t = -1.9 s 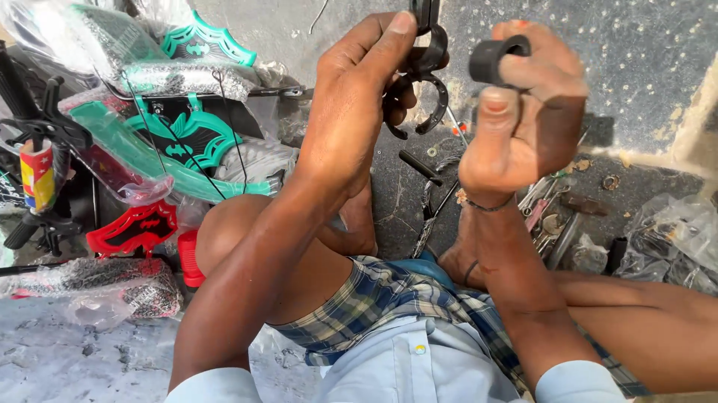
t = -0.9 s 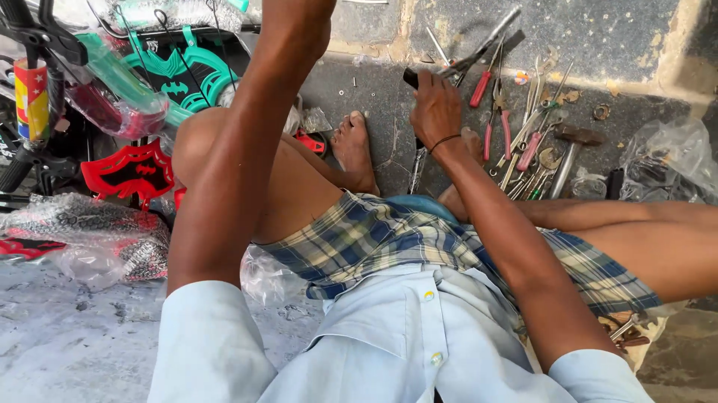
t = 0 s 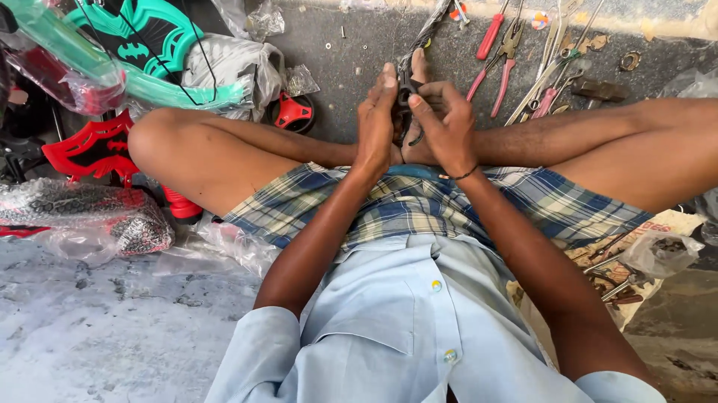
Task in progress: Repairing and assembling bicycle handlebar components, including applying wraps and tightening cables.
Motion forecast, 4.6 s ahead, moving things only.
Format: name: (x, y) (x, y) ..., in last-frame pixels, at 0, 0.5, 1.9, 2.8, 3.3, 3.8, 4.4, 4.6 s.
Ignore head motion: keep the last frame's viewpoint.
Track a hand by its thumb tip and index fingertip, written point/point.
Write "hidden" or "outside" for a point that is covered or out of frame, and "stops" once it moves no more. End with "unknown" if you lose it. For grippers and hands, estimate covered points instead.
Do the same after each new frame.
black plastic clamp bracket: (404, 96) (396, 81) (420, 80) (429, 73) (426, 73) (430, 81) (417, 96) (415, 101)
left hand: (389, 80)/(396, 74) (392, 87)/(389, 75) (417, 81)/(414, 83) (423, 66)/(420, 58) (420, 73)/(418, 66) (429, 77)/(422, 70) (414, 58)/(425, 70) (421, 63)/(428, 72)
right hand: (414, 97)/(418, 93) (402, 88)/(406, 78) (428, 78)/(421, 88) (438, 66)/(429, 65) (435, 67)/(428, 65) (447, 76)/(435, 82) (435, 81)/(425, 80) (428, 81)/(419, 73)

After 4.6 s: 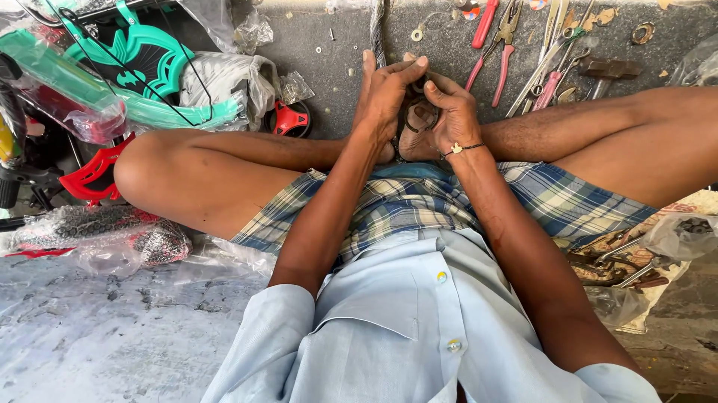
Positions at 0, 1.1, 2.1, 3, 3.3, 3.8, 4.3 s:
black plastic clamp bracket: (417, 102) (424, 99) (422, 86) (428, 71) (412, 82) (423, 90) (429, 75)
pink-handled pliers: (499, 50) (499, 50) (507, 30) (535, 55) (434, 101) (439, 104) (477, 96)
left hand: (421, 60)/(430, 69) (433, 67)/(377, 44) (408, 66)/(410, 70) (404, 46)/(428, 50) (371, 55)/(423, 49) (375, 58)/(428, 52) (404, 57)/(427, 54)
right hand: (430, 81)/(420, 70) (437, 78)/(429, 56) (477, 48)/(492, 53) (490, 137)/(503, 106) (426, 151)/(425, 144) (428, 151)/(428, 141) (440, 151)/(438, 142)

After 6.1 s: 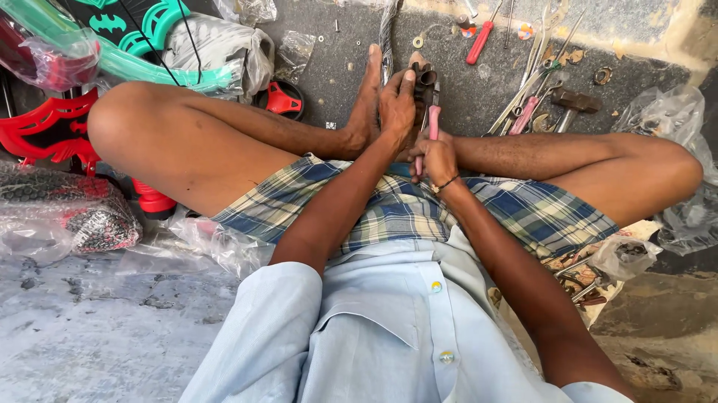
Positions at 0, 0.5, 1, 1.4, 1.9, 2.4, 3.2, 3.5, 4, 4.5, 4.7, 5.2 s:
black plastic clamp bracket: (425, 84) (427, 78) (436, 59) outside outside outside outside outside outside outside outside outside
plastic-wrapped handlebar: (388, 28) (388, 28) (388, 28) outside outside outside outside outside outside outside outside outside
pink-handled pliers: (433, 119) (459, 99) (486, 80) stops
left hand: (410, 73)/(414, 70) (416, 53)/(422, 59) (442, 68)/(418, 37) outside outside outside outside outside outside outside outside outside

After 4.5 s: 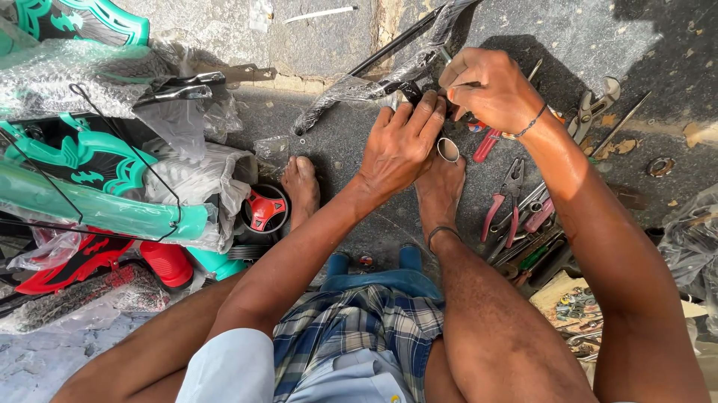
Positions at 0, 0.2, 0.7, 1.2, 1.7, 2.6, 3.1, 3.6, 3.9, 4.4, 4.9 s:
black plastic clamp bracket: (447, 146) (420, 91) (358, 54) (354, 51) (382, 74) (387, 72) (381, 65) (383, 76) stops
plastic-wrapped handlebar: (404, 74) (389, 51) (391, 43) (384, 37) (391, 30) (393, 30) (390, 26) (392, 35) (392, 30) (390, 32) (383, 30)
red-handled screwdriver: (491, 139) (491, 139) (491, 139) (491, 139) (491, 139) (491, 139) (475, 124) (453, 142) (461, 133) stops
small silver screw: hidden hidden hidden (402, 55) (403, 64) (407, 67) (402, 63) (399, 74) stops
left hand: (428, 135)/(438, 98) (426, 105)/(424, 68) (388, 67)/(380, 50) (384, 64)/(376, 42) (399, 84)/(387, 51) (407, 80)/(391, 62) (404, 77)/(386, 68) (402, 85)/(389, 72) (405, 87)/(393, 76) (409, 89)/(394, 73) (410, 84)/(393, 70)
right hand: (454, 91)/(449, 86) (483, 71)/(480, 61) (396, 127)/(387, 110) (413, 60)/(413, 57) (411, 68)/(418, 63) (423, 79)/(431, 68) (480, 149)/(487, 126) (449, 156)/(461, 135) (456, 149)/(460, 131) (464, 148)/(468, 138) (470, 134)/(472, 129)

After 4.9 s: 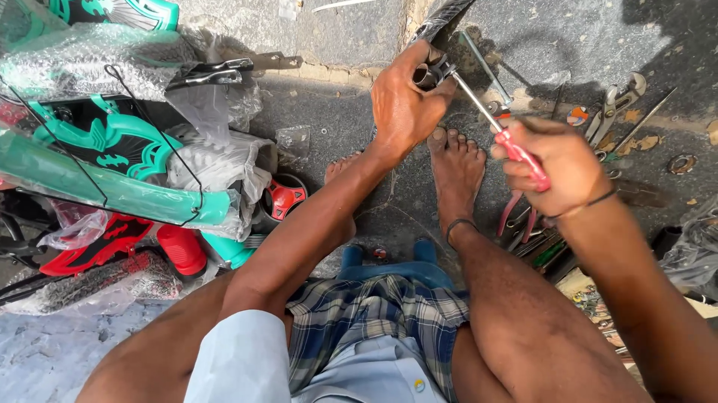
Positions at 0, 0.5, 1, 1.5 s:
black plastic clamp bracket: (431, 74) (434, 78) (440, 81) (444, 66)
red-handled screwdriver: (501, 134) (509, 130) (507, 133) (519, 128)
small silver screw: (451, 69) (455, 74) (460, 76) (466, 61)
left hand: (452, 84)/(437, 70) (448, 87)/(439, 74) (451, 87)/(444, 74) (461, 77)/(450, 62)
right hand: (513, 132)/(514, 128) (505, 145)/(498, 132) (522, 130)/(507, 137) (528, 128)/(510, 137)

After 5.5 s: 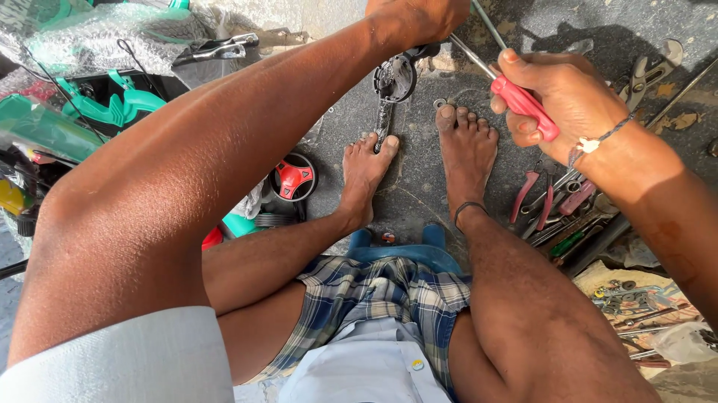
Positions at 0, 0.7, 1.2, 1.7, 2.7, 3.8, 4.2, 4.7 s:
red-handled screwdriver: (500, 85) (504, 89) (505, 73) (505, 87) (496, 77) (510, 62) (502, 79) (501, 69)
right hand: (505, 69)/(501, 86) (508, 76)/(506, 83) (492, 87)/(511, 73) (504, 80)/(505, 83) (496, 83)/(493, 78) (503, 75)/(513, 80) (511, 67)/(507, 79) (499, 81)/(508, 73)

